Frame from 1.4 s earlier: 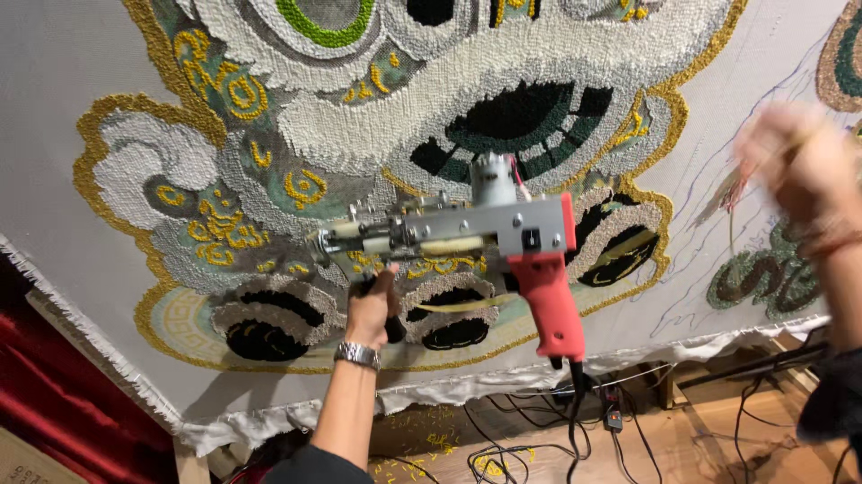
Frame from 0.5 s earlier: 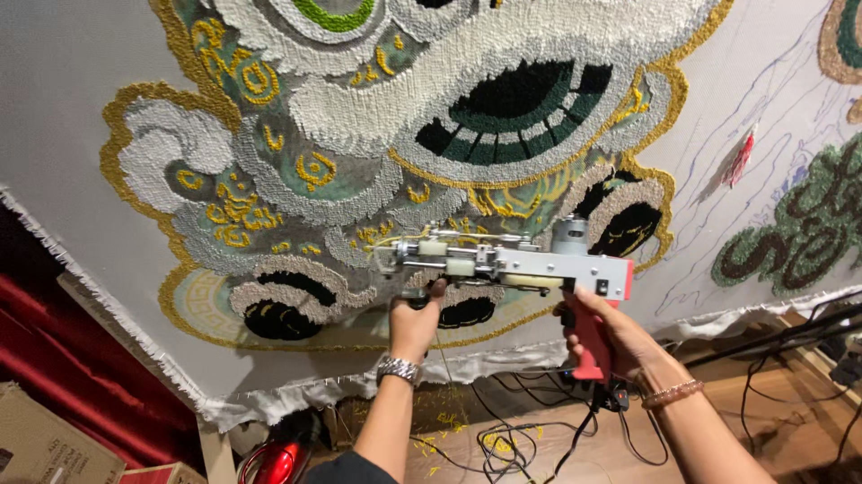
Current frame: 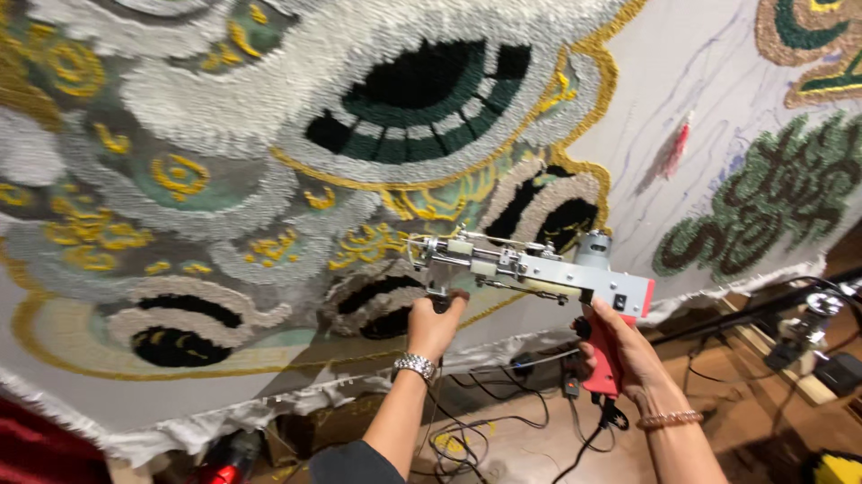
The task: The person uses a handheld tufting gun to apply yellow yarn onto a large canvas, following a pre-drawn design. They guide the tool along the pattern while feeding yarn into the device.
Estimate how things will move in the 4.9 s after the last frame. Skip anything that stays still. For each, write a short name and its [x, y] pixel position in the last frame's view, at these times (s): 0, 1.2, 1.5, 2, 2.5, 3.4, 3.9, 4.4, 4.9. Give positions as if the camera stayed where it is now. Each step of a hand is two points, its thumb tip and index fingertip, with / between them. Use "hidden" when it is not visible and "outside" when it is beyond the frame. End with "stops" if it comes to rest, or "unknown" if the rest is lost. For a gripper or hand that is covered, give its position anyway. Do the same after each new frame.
grey tufting gun with red handle: [555, 276] [587, 282] [591, 285] [569, 288] [559, 290] [562, 287] [572, 292] [571, 289] [555, 275]
yellow yarn strand: [442, 363] [489, 343] [491, 335] [471, 332] [466, 333] [467, 329] [473, 333] [475, 329] [471, 316]
left hand: [465, 296]/[455, 317] [504, 290]/[501, 293] [500, 288]/[502, 287] [483, 285]/[480, 296] [476, 289]/[475, 298] [481, 285]/[476, 290] [491, 289]/[488, 291] [492, 286]/[486, 291] [490, 271]/[485, 278]
right hand: [599, 304]/[587, 317] [623, 312]/[620, 324] [619, 325]/[618, 324] [587, 324]/[592, 332] [574, 327]/[584, 330] [578, 325]/[584, 331] [591, 329]/[591, 335] [587, 326]/[589, 328] [557, 308]/[566, 320]

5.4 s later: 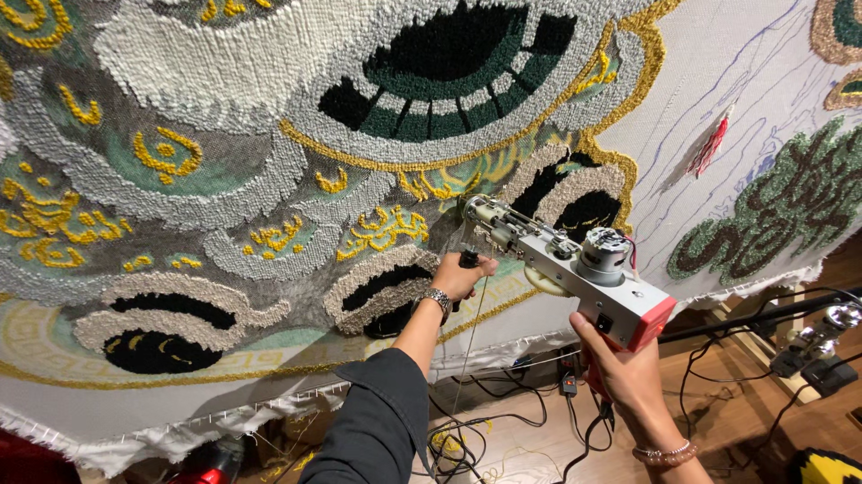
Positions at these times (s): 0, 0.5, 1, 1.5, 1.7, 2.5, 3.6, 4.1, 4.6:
grey tufting gun with red handle: [574, 273] [563, 273] [552, 269] [538, 267] [535, 269] [537, 271] [540, 265] [541, 263] [565, 267]
yellow yarn strand: [474, 325] [469, 325] [469, 321] [465, 316] [461, 318] [457, 321] [466, 310] [460, 312] [462, 319]
left hand: [495, 263]/[491, 267] [486, 261]/[466, 278] [474, 246]/[463, 266] [470, 242]/[460, 264] [470, 243]/[462, 266] [473, 242]/[463, 262] [458, 249]/[454, 264] [462, 238]/[456, 259] [476, 249]/[465, 261]
right hand: [577, 320]/[588, 332] [571, 328]/[581, 312] [562, 322]/[569, 304] [559, 325]/[580, 322] [575, 328]/[582, 305] [583, 331]/[588, 294] [588, 324]/[593, 294] [561, 320]/[576, 307] [583, 327]/[585, 308]

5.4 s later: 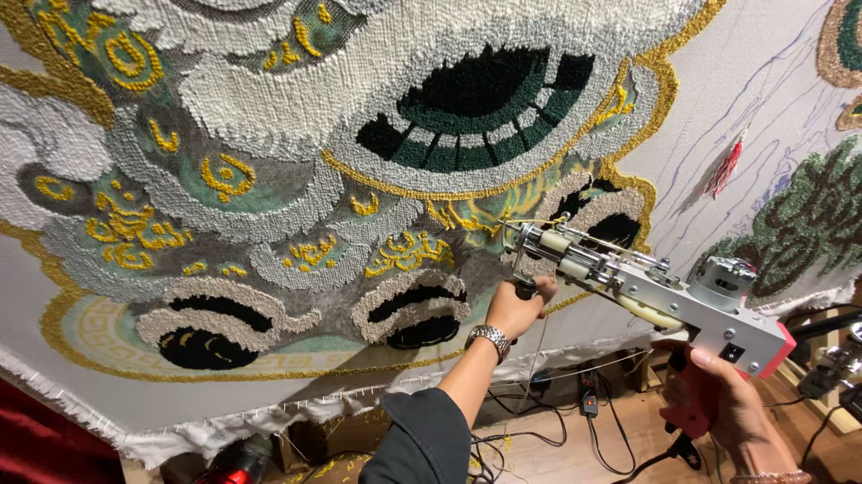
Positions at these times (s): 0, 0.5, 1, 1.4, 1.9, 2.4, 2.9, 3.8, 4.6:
grey tufting gun with red handle: [653, 298] [652, 302] [645, 304] [643, 305] [640, 305] [648, 306] [653, 307] [644, 305] [631, 306]
yellow yarn strand: [539, 343] [529, 346] [523, 335] [532, 335] [525, 336] [532, 338] [535, 339] [531, 335] [518, 345]
left hand: [544, 294]/[552, 287] [532, 281]/[522, 275] [486, 230]/[491, 233] [487, 239]/[490, 242] [491, 236]/[482, 235] [493, 240]/[490, 242] [502, 227]/[495, 225] [495, 220]/[491, 217] [523, 297]/[514, 279]
right hand: [697, 353]/[673, 357] [695, 363]/[660, 357] [684, 364]/[651, 357] [681, 365]/[652, 359] [679, 366]/[648, 360] [687, 367]/[657, 361] [692, 367]/[662, 361] [683, 367]/[651, 365] [670, 367]/[639, 370]

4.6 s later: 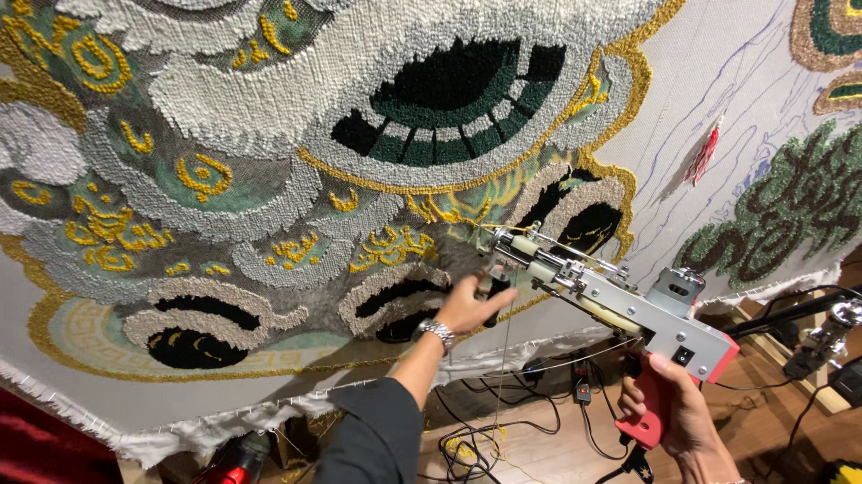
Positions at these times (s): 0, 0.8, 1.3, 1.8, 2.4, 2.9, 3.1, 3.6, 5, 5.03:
grey tufting gun with red handle: [617, 298] [606, 299] [601, 296] [582, 282] [548, 265] [532, 270] [529, 270] [527, 272] stops
yellow yarn strand: [506, 342] [501, 347] [493, 346] [486, 333] [476, 318] [471, 314] [469, 312] [455, 314] [453, 321] [453, 321]
left hand: [510, 293]/[501, 275] [510, 302]/[514, 305] [507, 299]/[503, 307] [501, 282]/[491, 283] [477, 257]/[473, 262] [469, 255]/[473, 252] [468, 254]/[471, 250] [464, 252]/[472, 248] [463, 253]/[467, 253] [462, 252]/[465, 253]
right hand: [657, 359]/[627, 362] [642, 355]/[609, 358] [635, 349]/[602, 353] [604, 330]/[588, 335] [558, 324]/[569, 301] [563, 331]/[582, 322] [562, 332]/[578, 319] [562, 336]/[573, 318] [567, 340]/[569, 288] [568, 339]/[569, 288]

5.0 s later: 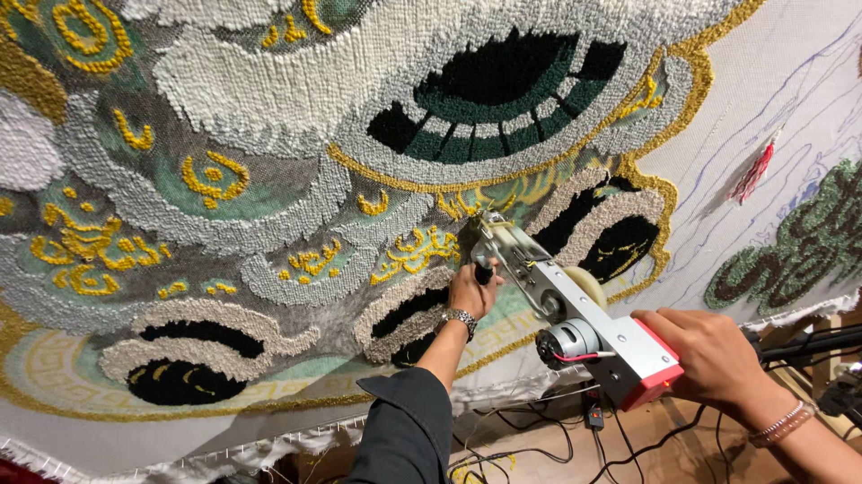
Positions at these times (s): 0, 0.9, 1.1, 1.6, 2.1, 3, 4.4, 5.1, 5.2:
grey tufting gun with red handle: [567, 297] [570, 293] [570, 290] [562, 282] [557, 281] [544, 277] [544, 267] [562, 268] [562, 267]
yellow yarn strand: [488, 344] [503, 338] [493, 342] [478, 339] [509, 328] [497, 338] [481, 331] [489, 326] [489, 325]
left hand: [490, 267]/[492, 268] [473, 279]/[487, 267] [474, 278]/[485, 267] [468, 269]/[478, 259] [462, 271]/[468, 255] [446, 269]/[457, 249] [444, 253]/[447, 252] [439, 250]/[451, 241] [440, 245]/[445, 242]
right hand: [631, 372]/[632, 314] [623, 368]/[625, 317] [623, 360]/[628, 328] [598, 352]/[610, 331] [589, 354]/[608, 348] [573, 354]/[593, 350] [567, 347]/[579, 334] [563, 338]/[571, 357] [563, 336]/[567, 353]

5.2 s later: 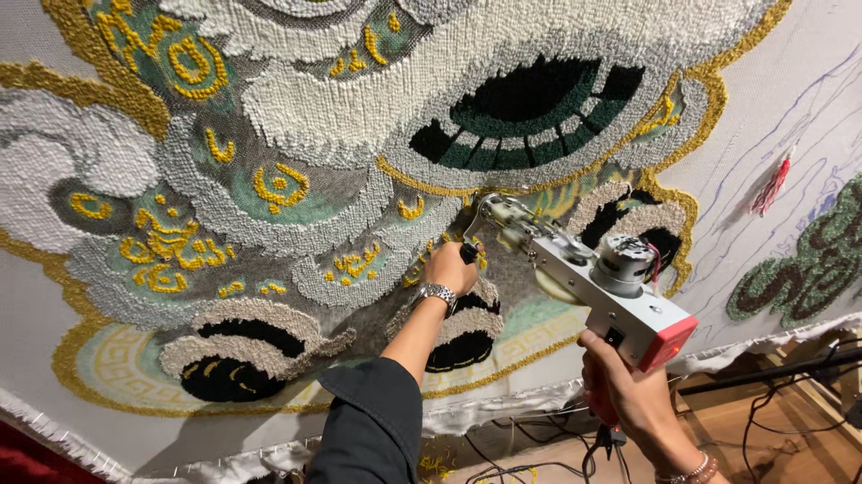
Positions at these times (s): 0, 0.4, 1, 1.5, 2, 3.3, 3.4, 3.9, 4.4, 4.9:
grey tufting gun with red handle: [586, 276] [595, 279] [658, 304] [697, 343] [675, 353] [651, 320] [646, 315] [606, 290] [595, 291] [593, 289]
yellow yarn strand: [517, 329] [516, 328] [531, 360] [564, 385] [552, 395] [545, 372] [543, 368] [536, 352] [518, 344] [519, 340]
left hand: [469, 256]/[473, 254] [471, 252]/[469, 254] [552, 298]/[556, 291] [581, 323]/[578, 324] [569, 339]/[565, 346] [556, 320]/[545, 329] [556, 314]/[540, 321] [533, 284]/[520, 289] [517, 280]/[516, 288] [519, 275]/[508, 284]
right hand: [589, 336]/[593, 353] [596, 333]/[586, 346] [705, 374]/[655, 365] [744, 425]/[707, 420] [722, 431]/[697, 429] [695, 380]/[656, 383] [684, 373]/[659, 375] [647, 352]/[662, 338] [657, 356]/[652, 306] [654, 357]/[650, 306]

